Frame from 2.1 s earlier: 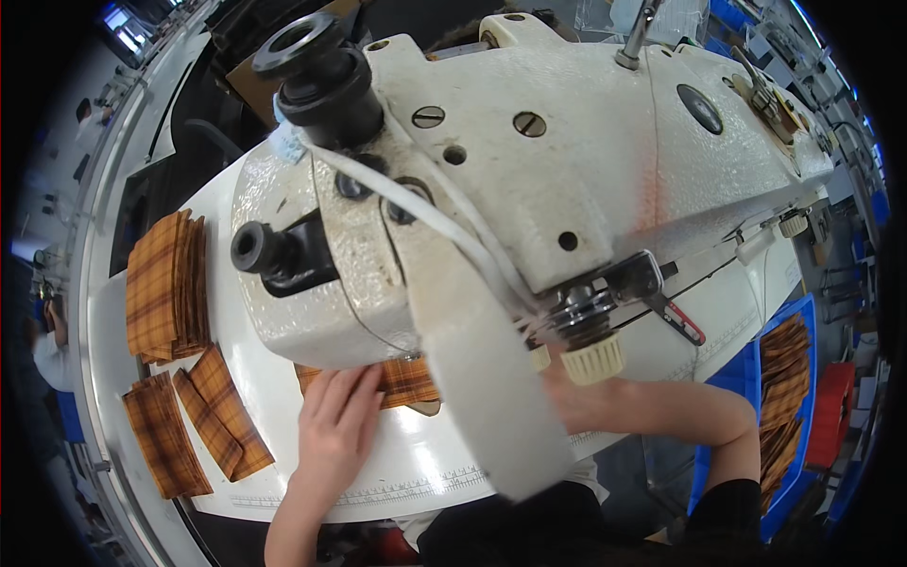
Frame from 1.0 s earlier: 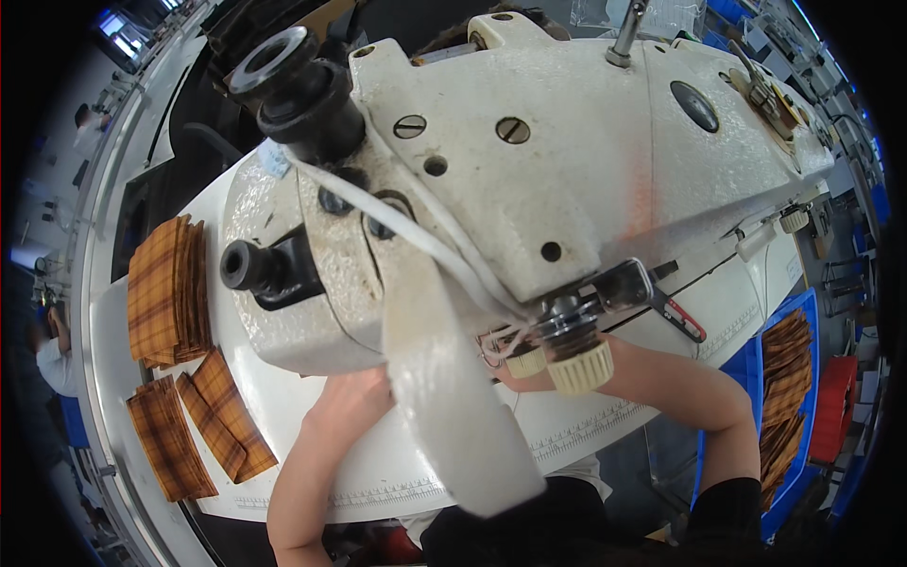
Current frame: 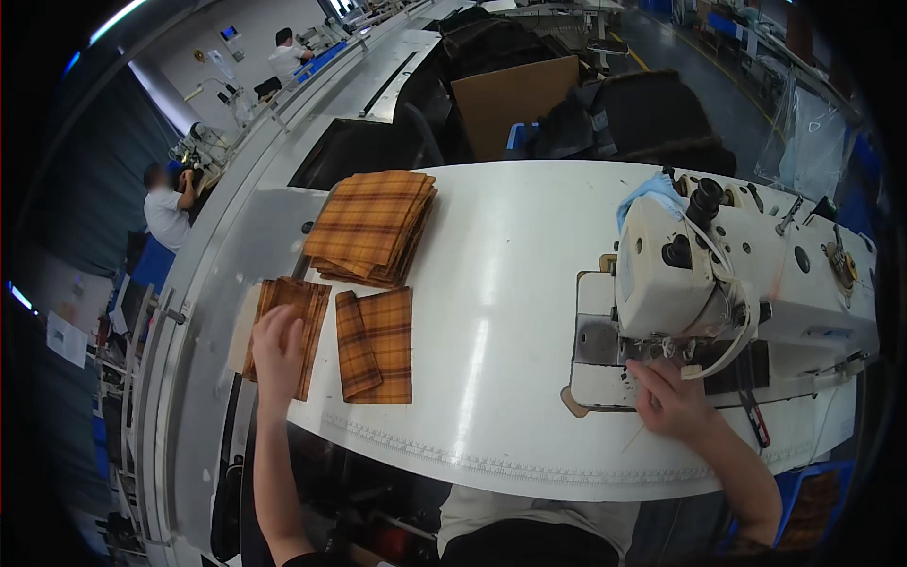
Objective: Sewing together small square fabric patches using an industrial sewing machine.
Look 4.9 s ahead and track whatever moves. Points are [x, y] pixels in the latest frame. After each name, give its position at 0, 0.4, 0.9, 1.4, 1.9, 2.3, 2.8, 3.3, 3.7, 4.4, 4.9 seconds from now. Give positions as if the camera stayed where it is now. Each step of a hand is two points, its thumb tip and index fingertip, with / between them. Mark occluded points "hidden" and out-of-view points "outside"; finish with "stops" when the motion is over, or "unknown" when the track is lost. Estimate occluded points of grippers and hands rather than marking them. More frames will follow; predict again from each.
orange plaid fabric patch: [376, 346] [374, 341] [355, 340] [354, 337] [353, 331] [260, 306] [373, 330] [545, 425] [532, 449] [524, 433] [524, 436]
left hand: [294, 323]/[286, 309] [351, 376]/[360, 352] [363, 380]/[362, 366] [359, 376]/[362, 370] [357, 373]/[358, 367] [201, 317]/[215, 303] [327, 366]/[323, 339] [547, 516]/[565, 457] [446, 482]/[472, 472] [518, 428]/[510, 414] [532, 423]/[530, 415]
right hand: [647, 387]/[631, 368] [634, 406]/[620, 381] [561, 445]/[539, 427] [474, 412]/[453, 388] [406, 385]/[403, 379] [383, 404]/[367, 373] [569, 474]/[590, 421] [582, 501]/[580, 465] [586, 504]/[578, 477] [559, 478]/[565, 458] [536, 502]/[550, 466]

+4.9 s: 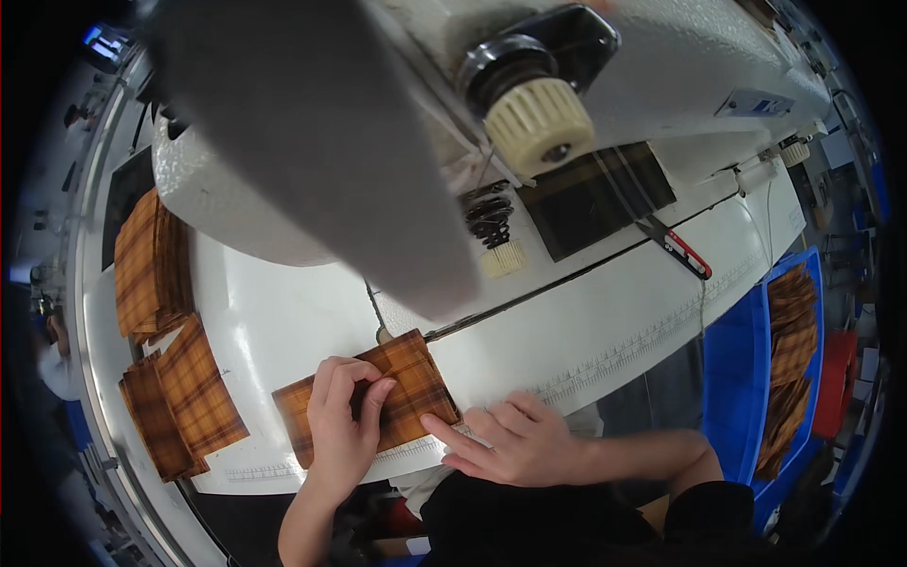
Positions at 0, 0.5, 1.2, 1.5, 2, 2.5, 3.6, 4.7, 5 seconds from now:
orange plaid fabric patch: [383, 401] [384, 400] [386, 397] [386, 398] [387, 399] [361, 405] hidden hidden hidden
left hand: [384, 381]/[371, 376] [375, 380]/[362, 378] [373, 377]/[358, 378] [376, 378]/[359, 379] [378, 378]/[361, 378] [396, 380]/[403, 362] [393, 318]/[406, 299] [389, 318]/[391, 291] [378, 299]/[385, 266]
right hand: [447, 460]/[428, 422] [447, 458]/[427, 417] [447, 458]/[430, 416] [450, 457]/[433, 416] [452, 455]/[435, 415] [457, 457]/[450, 408] [458, 368]/[469, 317] [480, 323]/[485, 289] [481, 314]/[488, 290]

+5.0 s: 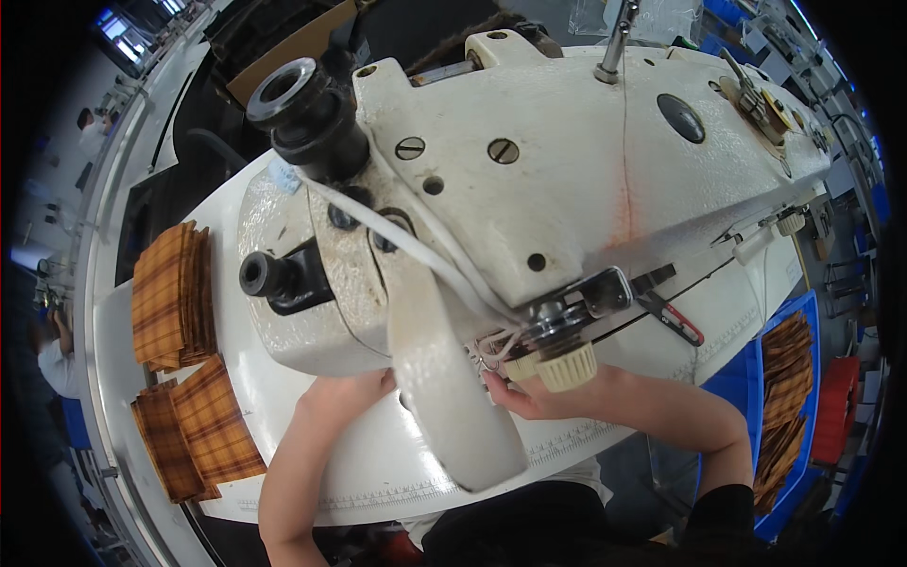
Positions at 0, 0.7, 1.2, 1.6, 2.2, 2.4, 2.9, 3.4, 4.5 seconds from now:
orange plaid fabric patch: hidden [394, 446] [400, 469] [442, 490] [432, 483] [413, 473] [401, 398] [337, 410] [454, 383]
left hand: [397, 358]/[406, 328] [420, 434]/[389, 455] [425, 461]/[446, 431] [408, 468]/[435, 442] [412, 468]/[439, 442] [409, 471]/[442, 444] [331, 416]/[323, 369] [412, 405]/[429, 372] [417, 372]/[419, 356]
right hand: [493, 379]/[500, 358] [482, 489]/[461, 457] [482, 480]/[467, 448] [479, 487]/[477, 460] [479, 488]/[467, 443] [478, 489]/[474, 438] [469, 429]/[466, 354] [469, 433]/[478, 374] [477, 392]/[509, 368]

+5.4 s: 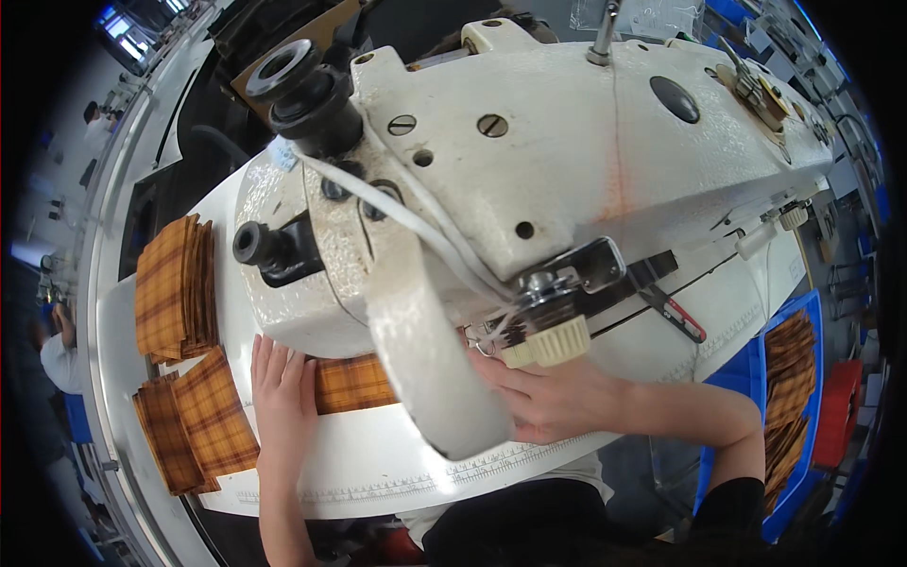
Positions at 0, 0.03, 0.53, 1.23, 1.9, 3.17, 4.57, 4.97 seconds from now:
orange plaid fabric patch: [360, 381] [360, 383] [338, 393] [353, 382] [366, 371] [159, 432] [173, 434] [173, 434]
orange plaid fabric patch: [215, 415] [215, 415] [215, 415] [215, 415] [215, 415] [215, 415] [401, 438] [411, 437]
left hand: [303, 365]/[305, 345] [305, 363]/[307, 343] [418, 402]/[452, 373] [393, 362]/[407, 344] [334, 344]/[322, 332] [170, 431]/[156, 423] [351, 471]/[326, 453] [429, 425]/[416, 417]
right hand: [493, 418]/[485, 376] [492, 419]/[485, 376] [495, 406]/[491, 374] [504, 357]/[506, 337] [503, 359]/[509, 343] [514, 327]/[513, 326] [479, 457]/[464, 431] [469, 477]/[456, 445]

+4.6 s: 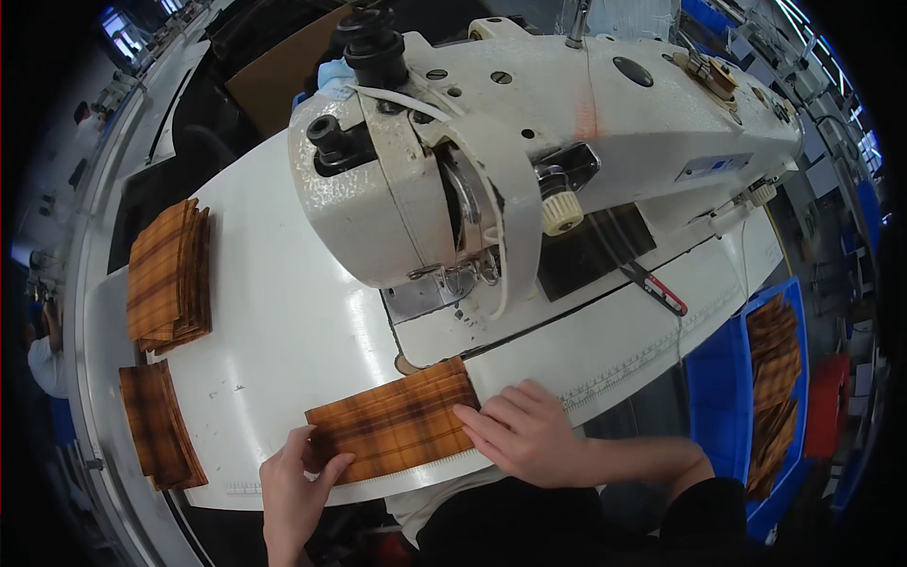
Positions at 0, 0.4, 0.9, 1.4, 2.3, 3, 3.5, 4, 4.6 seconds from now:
orange plaid fabric patch: [393, 424] [403, 422] [401, 424] [396, 422] [378, 430] [308, 385] [305, 383] hidden hidden
left hand: [343, 454]/[318, 435] [422, 403]/[410, 393] [403, 401]/[394, 396] [399, 400]/[389, 397] [417, 410]/[429, 385] [412, 361]/[417, 336] [409, 355]/[413, 337] [409, 349]/[420, 328] [385, 335]/[397, 300]
right hand: [474, 434]/[459, 405] [464, 455]/[450, 420] [466, 472]/[458, 428] [466, 474]/[458, 429] [474, 474]/[467, 427] [460, 391]/[459, 327] [470, 379]/[493, 355] [479, 360]/[488, 333] [478, 344]/[492, 325]

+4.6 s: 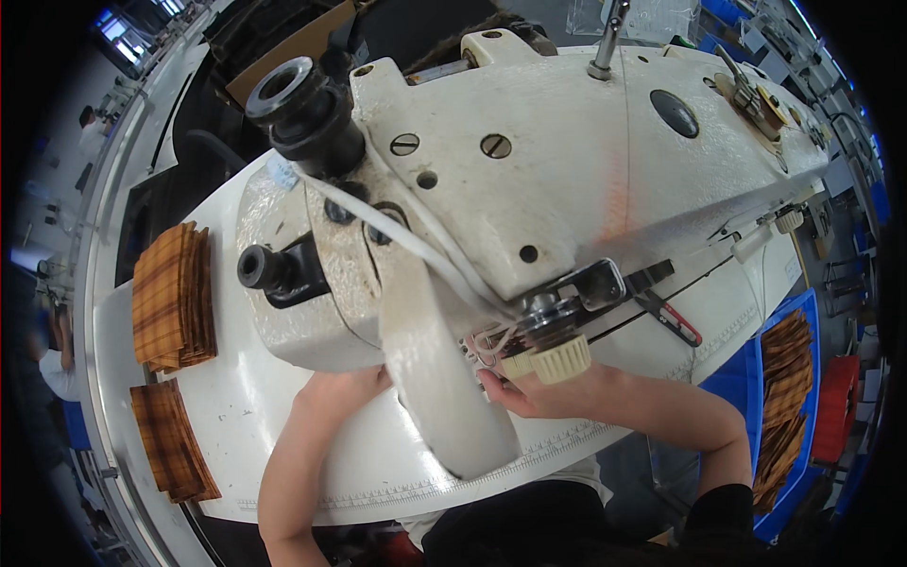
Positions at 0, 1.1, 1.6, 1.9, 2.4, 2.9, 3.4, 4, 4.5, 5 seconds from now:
orange plaid fabric patch: hidden [403, 472] [421, 465] [409, 401] [399, 398] [377, 397] [386, 401] [390, 433] stops
left hand: [392, 360]/[403, 325] [424, 463]/[443, 434] [423, 493]/[416, 446] [358, 438]/[348, 383] [335, 430]/[334, 386] [329, 443]/[317, 395] [322, 446]/[317, 403] [430, 438]/[443, 397] stops
right hand: [485, 376]/[500, 356] [469, 493]/[454, 449] [473, 498]/[469, 440] [462, 439]/[456, 368] [469, 433]/[459, 358] [411, 481]/[361, 408] [478, 490]/[452, 409] [484, 518]/[465, 451] [501, 523]/[495, 470] [487, 494]/[480, 447]

